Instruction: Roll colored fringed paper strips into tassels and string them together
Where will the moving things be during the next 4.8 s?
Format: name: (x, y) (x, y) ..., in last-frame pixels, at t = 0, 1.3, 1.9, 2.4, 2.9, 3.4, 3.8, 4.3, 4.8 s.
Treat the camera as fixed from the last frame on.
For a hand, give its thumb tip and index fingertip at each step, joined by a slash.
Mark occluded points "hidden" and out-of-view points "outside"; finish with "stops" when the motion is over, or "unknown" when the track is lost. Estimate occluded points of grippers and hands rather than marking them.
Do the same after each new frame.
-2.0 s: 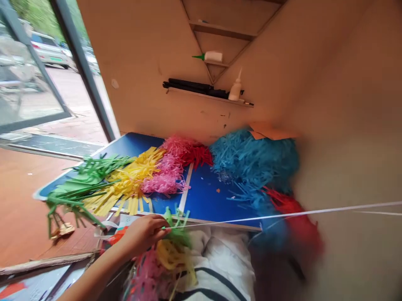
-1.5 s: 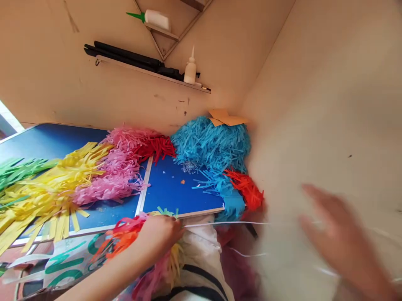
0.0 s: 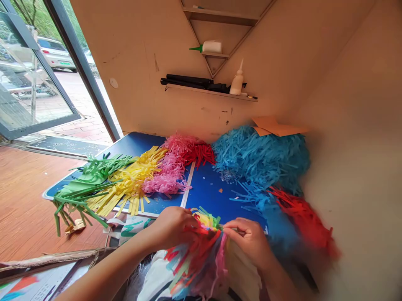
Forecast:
multicolored paper tassel garland on white string: (200, 251) (189, 257) (198, 252) (195, 253) (200, 248) (197, 241) (199, 242) (205, 239) (196, 243)
left hand: (197, 233)/(196, 233) (201, 244)/(195, 251) (190, 243)/(196, 235) (208, 267)/(204, 271) (166, 230)/(167, 215) (185, 237)/(190, 230) (184, 232)/(193, 227) (192, 251)/(201, 245) (160, 228)/(161, 232)
right hand: (224, 229)/(221, 232) (199, 241)/(196, 239) (211, 233)/(208, 233) (208, 221)/(206, 221) (225, 224)/(220, 217) (224, 225)/(221, 228) (226, 226)/(223, 230) (226, 228)/(222, 231) (225, 232)/(223, 235)

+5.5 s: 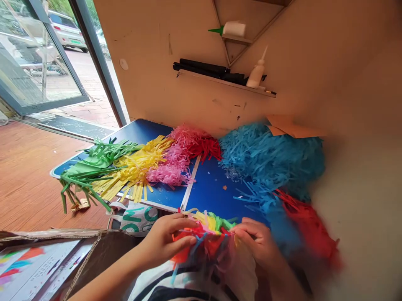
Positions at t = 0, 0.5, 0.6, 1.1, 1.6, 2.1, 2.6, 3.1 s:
multicolored paper tassel garland on white string: (207, 240) (205, 245) (205, 244) (200, 232) (197, 228) (180, 219) (188, 241) (193, 228)
left hand: (193, 235)/(197, 230) (191, 214)/(194, 217) (193, 216)/(196, 216) (197, 200)/(196, 199) (192, 192)/(193, 192) (201, 250)/(205, 244) (208, 249)/(214, 221) (204, 247)/(203, 242)
right hand: (234, 230)/(228, 235) (234, 228)/(229, 227) (235, 223)/(230, 220) (237, 208)/(239, 210) (221, 205)/(226, 217) (200, 221)/(199, 228) (206, 236)/(204, 251) (211, 226)/(204, 234)

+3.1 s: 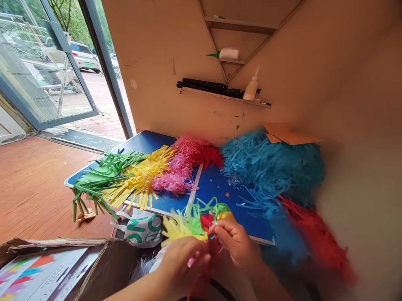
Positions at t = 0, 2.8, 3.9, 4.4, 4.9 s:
multicolored paper tassel garland on white string: (198, 230) (215, 233) (206, 222) (155, 204) (210, 211)
left hand: (209, 249)/(208, 244) (235, 204)/(225, 187) (208, 224)/(214, 216) unknown
right hand: (215, 227)/(209, 236) (205, 230)/(204, 215) (225, 214)/(217, 217) (243, 258)/(239, 250) (250, 236)/(237, 236)

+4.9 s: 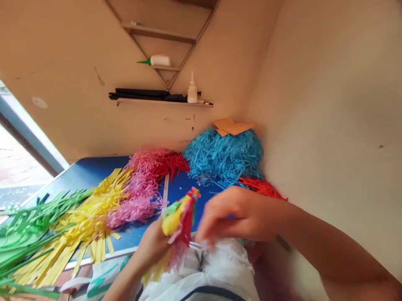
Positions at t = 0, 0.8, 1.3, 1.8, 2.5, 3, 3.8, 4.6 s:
multicolored paper tassel garland on white string: (176, 230) (193, 205) (192, 202) (212, 247) (194, 216) (213, 239) (210, 210) (210, 216)
right hand: (204, 242)/(194, 249) (182, 237)/(170, 245) unknown

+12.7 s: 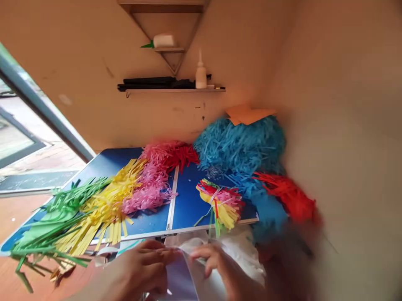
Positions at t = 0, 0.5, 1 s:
white printed packaging card: (179, 276) (183, 269) (175, 261)
right hand: outside/(205, 283) outside/(198, 269) (188, 292)/(190, 270)

